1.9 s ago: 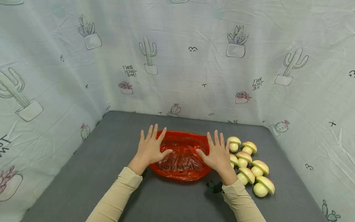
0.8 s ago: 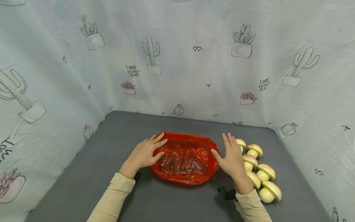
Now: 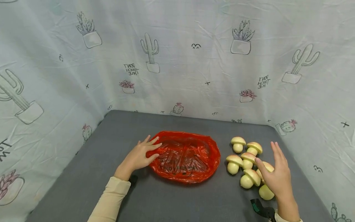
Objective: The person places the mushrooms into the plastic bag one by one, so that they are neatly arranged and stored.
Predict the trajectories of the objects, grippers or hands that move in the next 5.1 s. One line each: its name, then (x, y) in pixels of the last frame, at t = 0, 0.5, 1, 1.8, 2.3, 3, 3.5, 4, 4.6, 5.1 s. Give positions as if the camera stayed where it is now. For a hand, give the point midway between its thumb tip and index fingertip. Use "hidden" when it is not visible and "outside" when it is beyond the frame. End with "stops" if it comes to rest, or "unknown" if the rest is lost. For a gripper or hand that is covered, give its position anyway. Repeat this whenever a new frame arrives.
pale yellow mushroom: (268, 192) (268, 192) (268, 192) (270, 190) (272, 190) (275, 189) (275, 185) (259, 177) (233, 162) (216, 152)
right hand: (264, 150) (283, 170) (278, 180) (269, 183) (272, 188) (275, 189) (276, 184) (261, 177) (233, 163) (213, 153)

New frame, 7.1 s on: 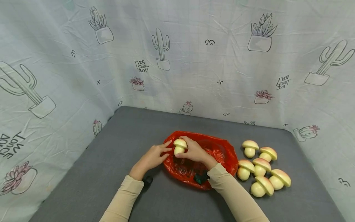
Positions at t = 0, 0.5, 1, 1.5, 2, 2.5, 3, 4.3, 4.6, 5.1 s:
right hand: (174, 147) (173, 149) (173, 149) (173, 149) (178, 148) (187, 146) (213, 150) (278, 187) (269, 186) (263, 186)

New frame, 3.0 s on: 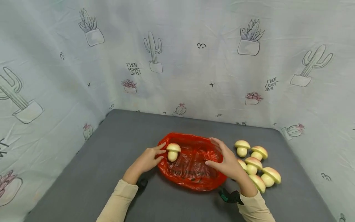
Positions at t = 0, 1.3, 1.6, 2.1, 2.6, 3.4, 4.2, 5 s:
pale yellow mushroom: (257, 183) (257, 183) (257, 183) (257, 183) (255, 183) (259, 184) (239, 167) (205, 151)
right hand: (207, 151) (269, 184) (261, 184) (255, 184) (254, 182) (257, 183) (237, 166) (203, 151)

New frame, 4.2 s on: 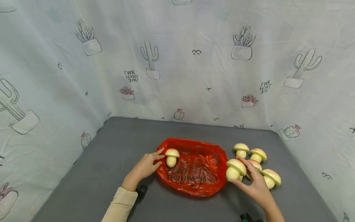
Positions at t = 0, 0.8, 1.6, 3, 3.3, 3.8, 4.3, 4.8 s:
pale yellow mushroom: (235, 170) (201, 155) (188, 154) (185, 156) stops
right hand: (234, 169) (199, 155) (185, 153) (182, 155) (183, 155) (188, 154) (193, 156) (202, 154)

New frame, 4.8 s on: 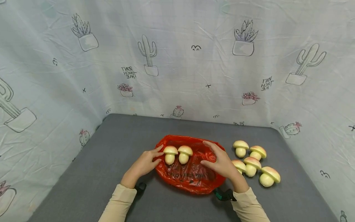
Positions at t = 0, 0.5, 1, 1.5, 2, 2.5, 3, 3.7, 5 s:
pale yellow mushroom: (269, 176) (269, 176) (269, 176) (269, 176) (269, 176) (268, 177) (269, 177) (265, 165) (205, 159)
right hand: (201, 152) (218, 150) (244, 153) (264, 160) (271, 168) (268, 173) (270, 175) (265, 163) (201, 156)

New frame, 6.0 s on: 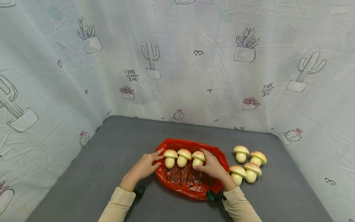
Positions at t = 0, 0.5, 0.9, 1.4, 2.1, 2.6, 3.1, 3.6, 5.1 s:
pale yellow mushroom: (252, 172) (252, 172) (252, 172) (252, 172) (252, 172) (252, 172) (252, 172) (252, 172) (256, 165)
right hand: (195, 158) (195, 158) (195, 158) (197, 159) (216, 158) (244, 160) (254, 168) (252, 170) (255, 163)

